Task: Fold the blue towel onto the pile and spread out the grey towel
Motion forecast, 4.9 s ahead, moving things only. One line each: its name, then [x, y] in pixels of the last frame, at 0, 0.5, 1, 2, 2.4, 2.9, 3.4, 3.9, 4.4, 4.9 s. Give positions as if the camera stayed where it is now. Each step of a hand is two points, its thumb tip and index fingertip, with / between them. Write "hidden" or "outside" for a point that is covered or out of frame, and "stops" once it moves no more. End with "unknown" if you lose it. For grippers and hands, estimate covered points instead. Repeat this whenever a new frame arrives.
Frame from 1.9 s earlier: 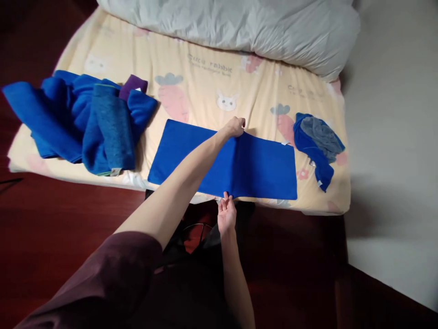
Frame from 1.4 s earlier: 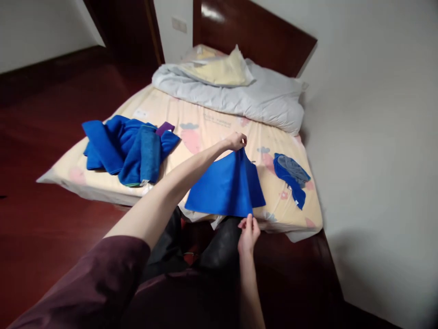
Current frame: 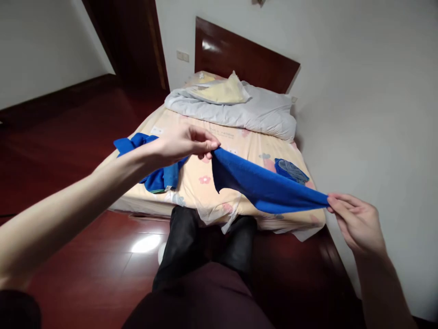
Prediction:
blue towel: [264, 185] [235, 188] [235, 158] [225, 187] [225, 186] [223, 187] [223, 187] [223, 188] [223, 180] [223, 180]
left hand: [222, 148]/[218, 148] [216, 148]/[209, 148] [203, 163]/[203, 160] [198, 202]/[193, 199] [205, 189]/[197, 186] [209, 164]/[208, 163] [208, 160]/[208, 160] [207, 162]/[207, 161] [220, 167]/[219, 161] [218, 175]/[218, 168]
right hand: [325, 197]/[328, 194] [269, 163]/[274, 166] [256, 178]/[258, 180] [243, 210]/[251, 214] [243, 198]/[250, 202] [240, 171]/[245, 172] [243, 169]/[244, 170] [241, 170]/[242, 170] [227, 168]/[227, 162] [228, 177]/[231, 170]

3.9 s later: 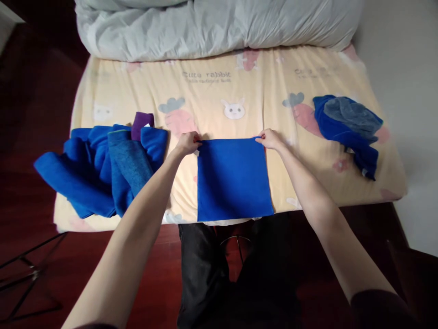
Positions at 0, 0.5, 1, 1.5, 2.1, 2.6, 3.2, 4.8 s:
blue towel: [234, 179] [231, 169] [231, 169] [231, 169] [231, 169] [231, 169] [231, 179] [230, 176]
left hand: [199, 145]/[199, 141] [220, 149]/[218, 137] [222, 165]/[218, 151] [220, 194]/[218, 178] [200, 214]/[199, 203] unknown
right hand: [256, 140]/[258, 139] [232, 147]/[230, 135] [238, 162]/[239, 148] [246, 190]/[248, 174] [271, 199]/[269, 198] [268, 196]/[267, 200] [264, 211]/[263, 200] [262, 195]/[267, 200]

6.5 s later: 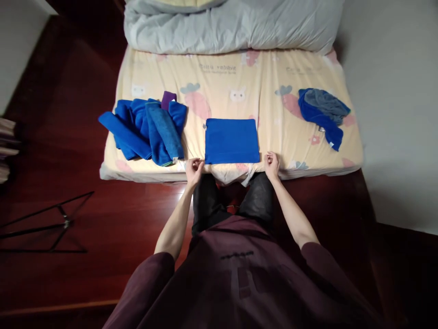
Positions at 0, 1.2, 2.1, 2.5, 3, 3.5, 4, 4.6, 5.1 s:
left hand: [202, 160]/[200, 158] [208, 164]/[217, 159] [210, 164]/[209, 162] [208, 159]/[207, 160] [207, 158]/[205, 160] [207, 158]/[205, 158] [218, 170]/[220, 160] [214, 163]/[219, 155] [207, 160]/[213, 159]
right hand: [265, 154]/[265, 151] [255, 162]/[247, 158] [254, 161]/[253, 158] [253, 159]/[255, 159] [255, 156]/[259, 162] [254, 156]/[257, 159] [250, 168]/[245, 160] [248, 164]/[247, 155] [251, 160]/[249, 155]

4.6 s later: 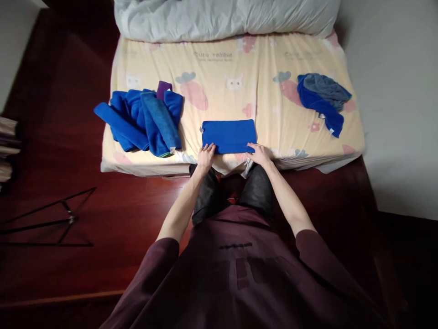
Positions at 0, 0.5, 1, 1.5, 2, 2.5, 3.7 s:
left hand: [212, 154]/[218, 145] [206, 151]/[211, 150] [205, 149]/[205, 148] [204, 148]/[202, 151] [203, 147]/[202, 151] [201, 149]/[197, 144] [202, 152]/[206, 143]
right hand: [247, 154]/[245, 144] [249, 150]/[247, 145] [249, 148]/[251, 145] [252, 141]/[258, 148] [251, 139]/[258, 147] [258, 138]/[260, 140] [253, 146]/[248, 138]

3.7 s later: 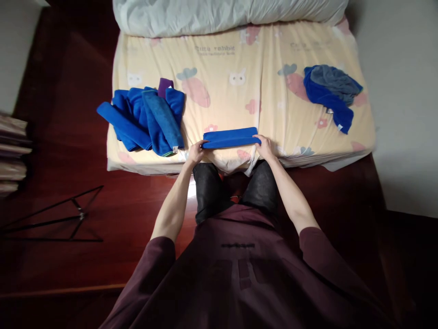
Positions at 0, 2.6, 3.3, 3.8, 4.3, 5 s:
blue towel: [231, 138] [187, 108] [178, 115] [180, 116] [174, 109] [192, 108]
left hand: [205, 151]/[209, 142] [190, 105]/[187, 99] [189, 121]/[180, 113] [191, 121]/[181, 111] [177, 117]/[150, 101] [214, 113]/[210, 105]
right hand: [257, 144]/[251, 136] [199, 133]/[201, 122] [181, 136]/[184, 124] [180, 134]/[184, 123] [197, 136]/[208, 110] [259, 202]/[259, 189]

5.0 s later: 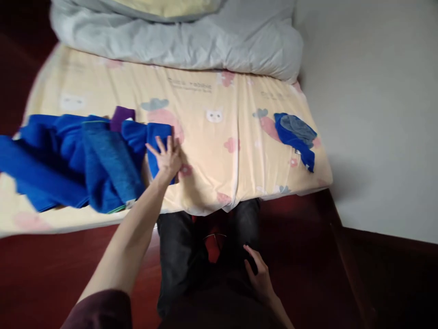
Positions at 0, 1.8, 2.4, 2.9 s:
blue towel: [161, 149] [150, 151] stops
grey towel: [299, 129] [292, 192] [230, 273] [233, 307]
left hand: [189, 153]/[184, 143] [239, 234]/[236, 218] [220, 293]/[208, 291] outside
right hand: [245, 261]/[244, 243] [280, 229]/[297, 213] [256, 276]/[248, 288] [246, 325]/[232, 317]

